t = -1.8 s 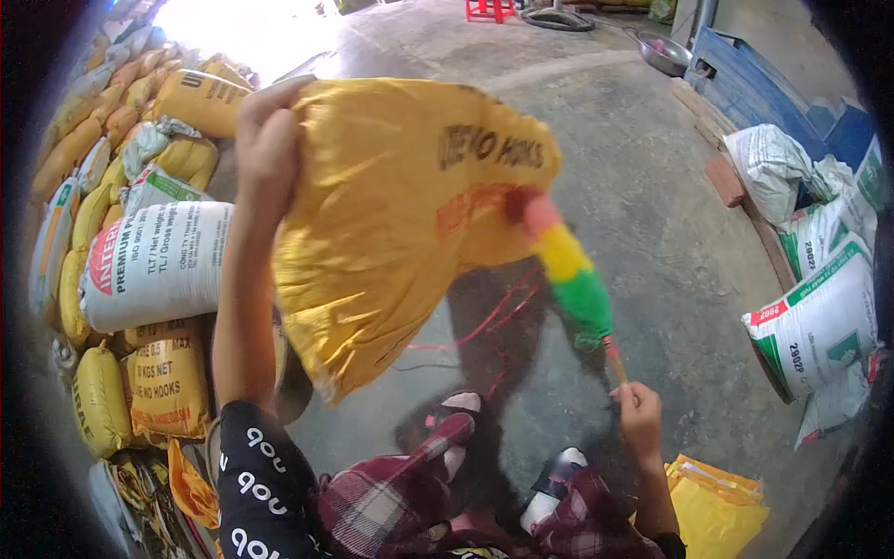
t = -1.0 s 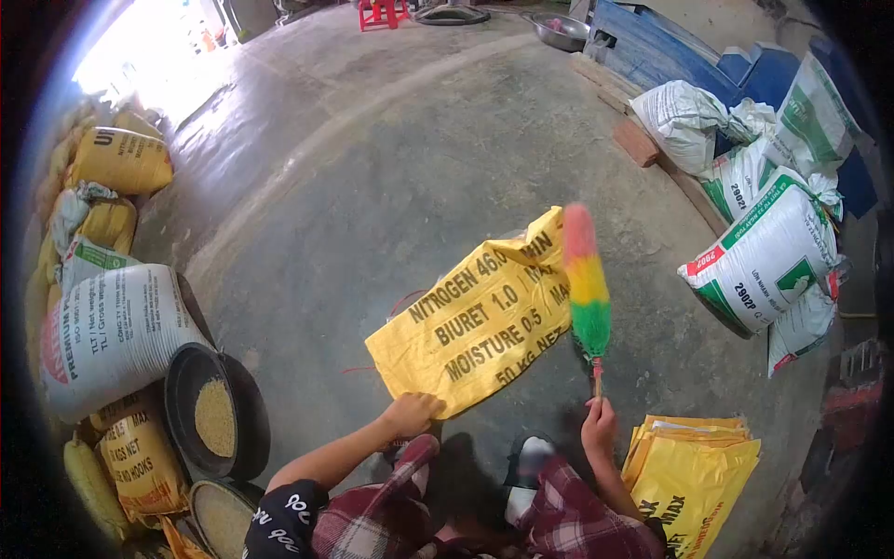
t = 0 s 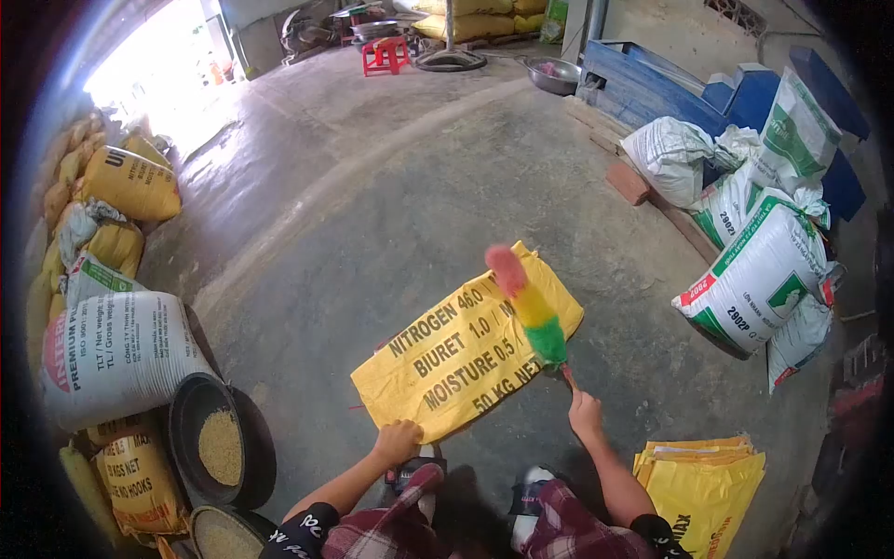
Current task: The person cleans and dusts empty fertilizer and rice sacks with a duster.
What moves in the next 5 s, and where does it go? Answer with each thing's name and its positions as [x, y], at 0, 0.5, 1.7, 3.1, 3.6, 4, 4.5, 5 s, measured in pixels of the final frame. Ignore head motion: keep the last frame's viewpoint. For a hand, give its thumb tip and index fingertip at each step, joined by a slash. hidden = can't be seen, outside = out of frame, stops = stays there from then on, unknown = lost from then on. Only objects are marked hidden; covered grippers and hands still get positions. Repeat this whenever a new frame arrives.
empty yellow fertilizer sack: [465, 344] [469, 350] [485, 350] [476, 369] [482, 374] [483, 374] [479, 373] [474, 375]
multicolored feather duster: [538, 321] [545, 340] [441, 407] [500, 329] [507, 362] [561, 342] [567, 337] [566, 354]
left hand: [416, 442]/[415, 438] [398, 435]/[392, 428] [401, 420]/[404, 435] [394, 412]/[390, 410] [394, 411]/[389, 409] [396, 407]/[389, 403] [390, 404]/[383, 399] [368, 398]/[362, 394]
right hand: [575, 390]/[576, 400] [576, 403]/[578, 417] [511, 451]/[519, 457] [546, 387]/[551, 393] [562, 411]/[569, 420] [595, 401]/[599, 412] [595, 397]/[592, 417] [603, 413]/[607, 425]

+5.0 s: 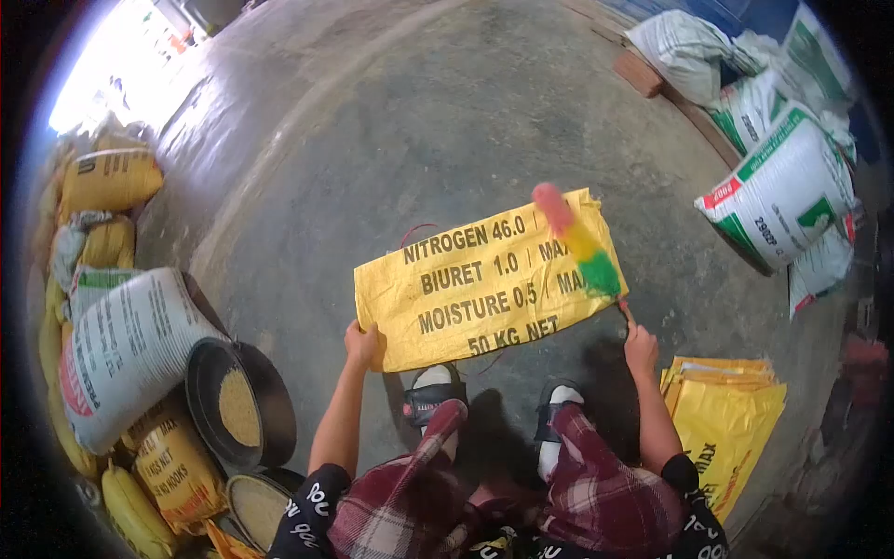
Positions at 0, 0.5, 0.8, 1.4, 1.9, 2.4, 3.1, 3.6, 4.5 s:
empty yellow fertilizer sack: [487, 284] [491, 281] [490, 282] [486, 256] [462, 217] [467, 231] [472, 239] [472, 245] [503, 254]
multicolored feather duster: [588, 256] [526, 320] [656, 265] [542, 326] [679, 250] [448, 355] [537, 286] [426, 315] [674, 205]
left hand: [374, 325]/[368, 322] [377, 329]/[373, 325] [370, 312]/[347, 293] [408, 268]/[405, 255] [452, 349]/[456, 341] [435, 381]/[437, 373] [453, 387]/[454, 377] [463, 388]/[450, 377] [462, 378]/[453, 366]
right hand: [632, 325]/[636, 337] [603, 357]/[613, 363] [646, 343]/[638, 361] [620, 372]/[625, 380] [695, 330]/[692, 344] [535, 386]/[543, 388] [614, 322]/[620, 330] [525, 320]/[532, 322] [678, 263]/[678, 273]

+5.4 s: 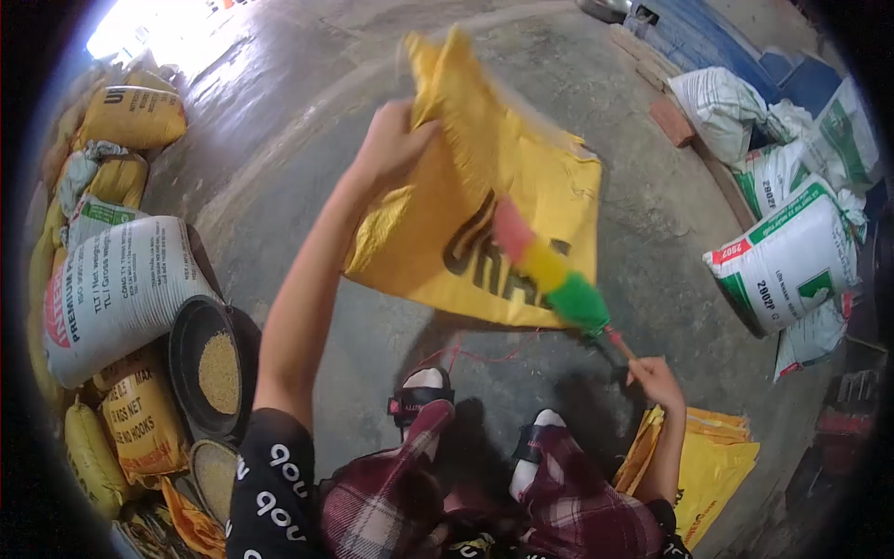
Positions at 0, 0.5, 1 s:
empty yellow fertilizer sack: [478, 203] [512, 156] [452, 268]
multicolored feather duster: [560, 282] [648, 332] [552, 283]
left hand: [434, 125]/[432, 119] [499, 258]/[542, 244] [345, 335]/[365, 344]
right hand: [635, 358]/[634, 380] [649, 342]/[642, 357] [596, 383]/[592, 386]

